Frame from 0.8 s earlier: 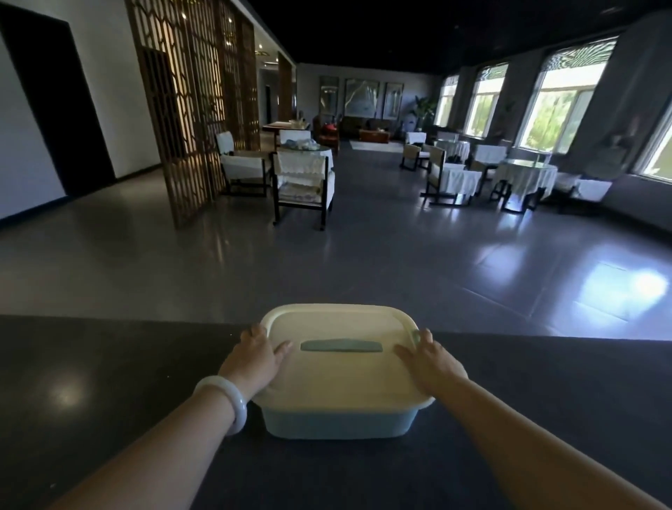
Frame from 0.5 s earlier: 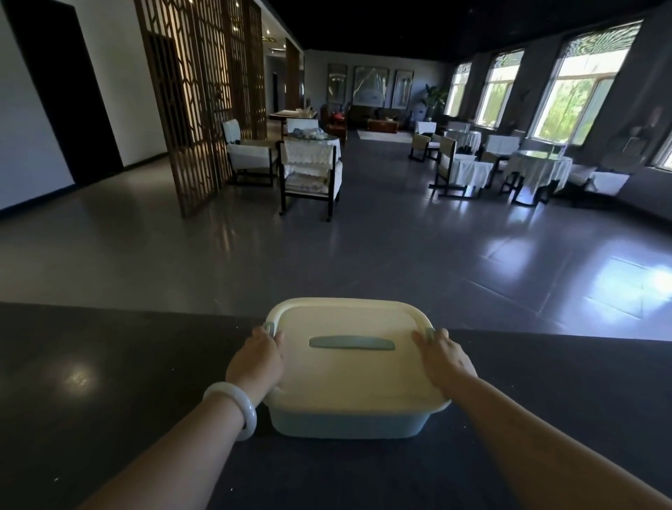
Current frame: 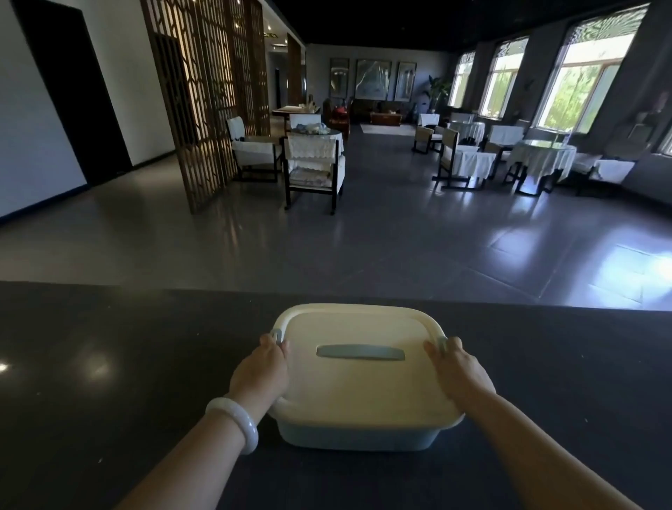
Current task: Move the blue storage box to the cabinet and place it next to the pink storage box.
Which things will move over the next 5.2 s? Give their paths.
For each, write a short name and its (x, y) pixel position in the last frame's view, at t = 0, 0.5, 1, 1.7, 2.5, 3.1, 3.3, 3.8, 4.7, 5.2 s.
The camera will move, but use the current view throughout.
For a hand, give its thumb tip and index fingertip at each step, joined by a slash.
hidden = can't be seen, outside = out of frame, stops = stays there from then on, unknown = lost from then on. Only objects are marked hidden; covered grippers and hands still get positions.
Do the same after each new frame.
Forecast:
blue storage box with white lid: (360, 371) outside outside hidden hidden hidden hidden hidden hidden hidden
left hand: (286, 337)/(276, 350) (294, 470)/(274, 457) outside outside unknown
right hand: (430, 338)/(444, 353) (518, 489)/outside outside unknown

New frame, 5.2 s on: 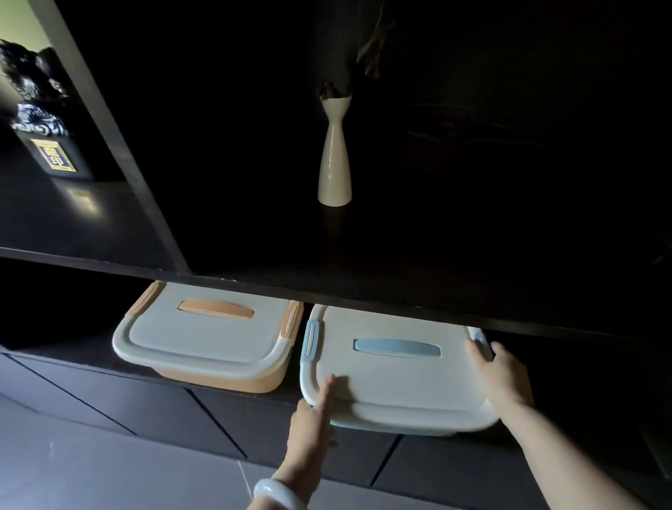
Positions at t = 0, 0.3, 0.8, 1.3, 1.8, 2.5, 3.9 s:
left hand: (331, 374)/(331, 395) (368, 392)/(340, 380) (360, 389)/(338, 373) (364, 390)/(343, 374) (365, 391)/(341, 377) (361, 394)/(340, 380) (357, 389)/(332, 379)
right hand: (469, 341)/(491, 343) (460, 337)/(483, 341) (459, 342)/(474, 346) (459, 341)/(480, 342) stops

